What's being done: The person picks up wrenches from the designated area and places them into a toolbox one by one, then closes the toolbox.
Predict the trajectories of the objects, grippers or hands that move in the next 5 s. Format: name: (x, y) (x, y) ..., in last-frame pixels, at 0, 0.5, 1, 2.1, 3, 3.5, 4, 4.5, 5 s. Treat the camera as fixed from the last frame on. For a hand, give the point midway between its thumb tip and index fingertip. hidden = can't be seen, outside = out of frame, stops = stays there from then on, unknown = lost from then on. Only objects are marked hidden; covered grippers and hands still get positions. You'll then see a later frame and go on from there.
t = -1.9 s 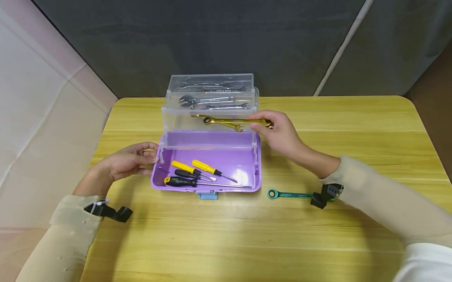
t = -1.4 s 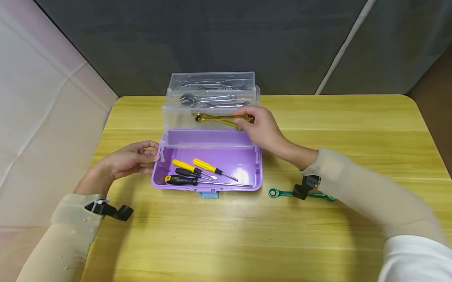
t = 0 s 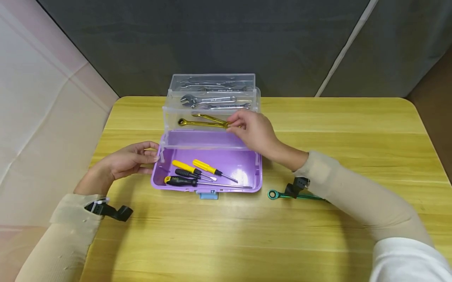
right hand: (218, 127) (220, 133) (221, 132) (254, 161) (285, 180) (295, 187) (302, 190) (312, 201) (314, 197)

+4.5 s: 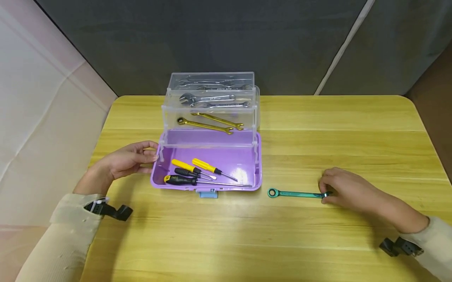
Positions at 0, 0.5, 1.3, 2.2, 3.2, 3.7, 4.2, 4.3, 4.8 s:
green ratchet wrench: (301, 194) (301, 193) (307, 184) (306, 184) (306, 176) (296, 163) (285, 146) (283, 144) (272, 137)
right hand: (311, 199) (313, 195) (304, 180) (304, 181) (306, 174) (297, 161) (286, 148) (284, 146) (272, 139)

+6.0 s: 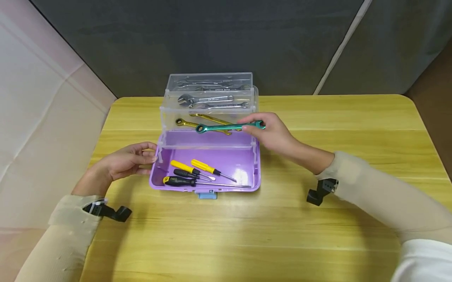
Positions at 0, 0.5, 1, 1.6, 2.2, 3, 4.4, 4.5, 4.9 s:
green ratchet wrench: (230, 127) (224, 130) (216, 129) (213, 133) (211, 136) stops
left hand: (149, 156) (149, 156) (150, 156) (150, 156) (150, 156) (149, 156) (161, 121) stops
right hand: (230, 126) (222, 129) (228, 125) (230, 135) (227, 139) (230, 134) (245, 108) stops

